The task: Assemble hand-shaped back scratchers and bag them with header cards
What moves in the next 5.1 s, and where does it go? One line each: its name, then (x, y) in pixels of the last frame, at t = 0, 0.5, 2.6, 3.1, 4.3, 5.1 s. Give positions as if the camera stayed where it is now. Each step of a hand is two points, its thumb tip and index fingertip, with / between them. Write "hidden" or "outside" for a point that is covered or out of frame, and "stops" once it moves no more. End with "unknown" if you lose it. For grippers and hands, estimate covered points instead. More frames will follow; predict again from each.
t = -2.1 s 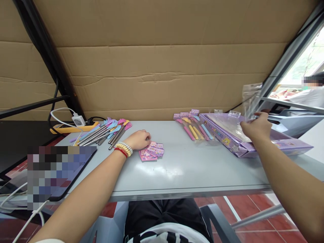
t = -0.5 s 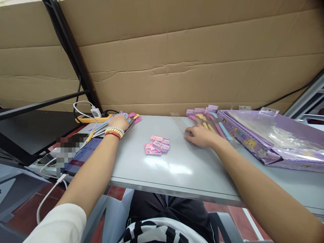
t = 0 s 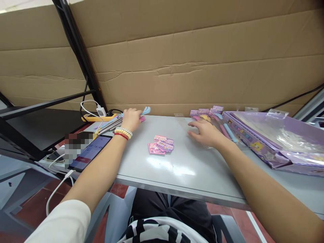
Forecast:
blue hand-shaped back scratcher with metal rod: (141, 115) (185, 135) (197, 119) (196, 120) (201, 123) (210, 121)
light blue handle sleeve: hidden hidden hidden hidden (162, 122) (169, 125)
left hand: (141, 118)/(143, 118) (180, 137)/(187, 138) (133, 122)/(128, 122) (131, 122)/(127, 122) (154, 127)/(153, 126) (163, 126)/(159, 131)
right hand: (189, 132)/(188, 126) (182, 138)/(176, 137) (187, 124)/(193, 132) (187, 124)/(195, 132) (193, 116)/(186, 121) (209, 118)/(203, 119)

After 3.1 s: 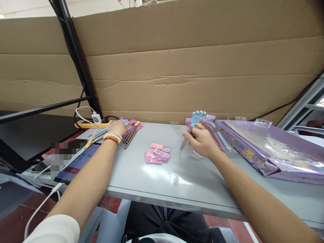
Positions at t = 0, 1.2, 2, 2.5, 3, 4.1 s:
blue hand-shaped back scratcher with metal rod: (192, 128) (197, 132) (205, 130) (201, 134) (181, 128) (184, 138)
light blue handle sleeve: hidden (159, 130) (166, 133) (174, 138) (162, 130) (167, 138)
left hand: (128, 129)/(123, 130) (151, 134)/(150, 134) (160, 134)/(156, 139) (168, 139)/(160, 145) (160, 132)/(159, 136) (167, 140)/(159, 147)
right hand: (184, 132)/(192, 141) (189, 125)/(183, 129) (204, 127)/(198, 128) (198, 130)/(191, 133) (204, 121)/(195, 123) (185, 138)/(190, 145)

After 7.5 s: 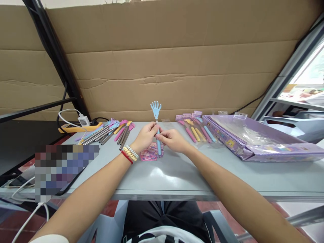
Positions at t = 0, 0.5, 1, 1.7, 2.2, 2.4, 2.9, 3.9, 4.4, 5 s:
blue hand-shaped back scratcher with metal rod: (157, 125) (164, 126) (177, 117) (160, 125) (159, 128) (160, 127) (171, 115) (163, 129) (158, 125) (176, 132)
light blue handle sleeve: (159, 144) (180, 123) (251, 115) (188, 125) (150, 131) (138, 128) (100, 118) (132, 125) (144, 127) (163, 135)
left hand: (161, 124)/(160, 130) (153, 129)/(152, 132) (123, 119)/(125, 119) (155, 127)/(155, 129) (157, 131)/(157, 128) (156, 130)/(157, 128) (119, 118)/(121, 117) (160, 131)/(159, 133) (152, 127)/(145, 133) (164, 136)/(158, 137)
right hand: (157, 135)/(165, 143) (178, 117)/(179, 124) unknown

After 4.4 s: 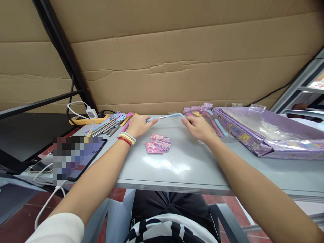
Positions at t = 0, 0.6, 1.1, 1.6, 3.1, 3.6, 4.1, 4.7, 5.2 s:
clear plastic bag: (183, 129) (183, 129) (183, 129) (183, 129) (160, 103) (143, 102) (146, 102) (122, 96) (130, 101)
blue hand-shaped back scratcher with metal rod: (165, 117) (185, 125) (192, 115) (189, 125) (175, 130) (176, 123) (182, 120) (175, 123) (178, 120)
light blue handle sleeve: (151, 120) (170, 129) (176, 129) (204, 143) hidden hidden hidden hidden hidden
left hand: (159, 120)/(151, 126) (171, 129)/(165, 130) (157, 129)/(158, 131) (158, 133)/(157, 135) (172, 124)/(173, 129) (162, 115)/(161, 117) (167, 123)/(164, 120) (157, 113)/(153, 114) (157, 112)/(152, 113)
right hand: (181, 120)/(189, 128) (172, 129)/(168, 128) (183, 114)/(182, 122) (183, 125)/(190, 131) (178, 129)/(174, 133) (172, 125)/(180, 131) (173, 126)/(186, 129) (173, 122)/(180, 130) (175, 119)/(183, 129)

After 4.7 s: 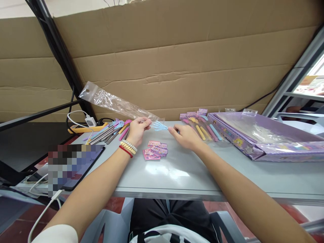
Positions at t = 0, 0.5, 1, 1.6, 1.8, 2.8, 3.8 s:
clear plastic bag: (119, 105) (128, 109) (130, 108) (127, 102) (134, 103) (141, 105) (133, 106)
blue hand-shaped back scratcher with metal rod: (171, 129) (174, 127) (171, 129) (169, 130) (169, 130) (168, 128) (156, 121)
left hand: (153, 120)/(149, 121) (153, 120)/(149, 121) (157, 122)/(153, 119) (160, 126)/(155, 120) (163, 128)/(159, 124) (169, 133)/(166, 134) (161, 123)/(159, 125)
right hand: (169, 128)/(176, 136) (171, 126)/(179, 135) (167, 129)/(177, 137) (164, 131)/(169, 131) (164, 131)/(168, 126) (167, 131)/(166, 124) (166, 138)/(165, 124)

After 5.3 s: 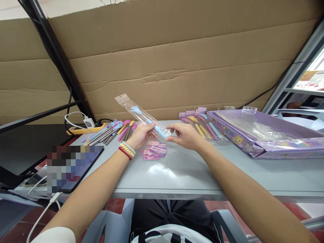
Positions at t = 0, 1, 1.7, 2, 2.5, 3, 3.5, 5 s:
clear plastic bag: (142, 116) (156, 124) (157, 123) (156, 123) (155, 122) (158, 117) (152, 114) (167, 106)
blue hand-shaped back scratcher with metal rod: (147, 119) (157, 124) (157, 123) (157, 123) (156, 121) (159, 117) (153, 115) (164, 112)
light blue handle sleeve: (160, 132) (161, 135) (159, 133) (159, 133) (159, 130) (161, 128) (156, 128) (156, 123)
left hand: (158, 122)/(158, 129) (168, 135)/(167, 141) (166, 133)/(163, 133) (166, 133)/(164, 135) (166, 133)/(164, 135) (168, 137)/(165, 135) (160, 130)/(157, 132) (154, 130)/(157, 129)
right hand: (165, 139)/(166, 131) (164, 145)/(168, 144) (166, 141)/(165, 145) (164, 144)/(162, 142) (165, 142)/(159, 141) (165, 143)/(162, 144) (164, 143)/(164, 141) (160, 147)/(159, 145)

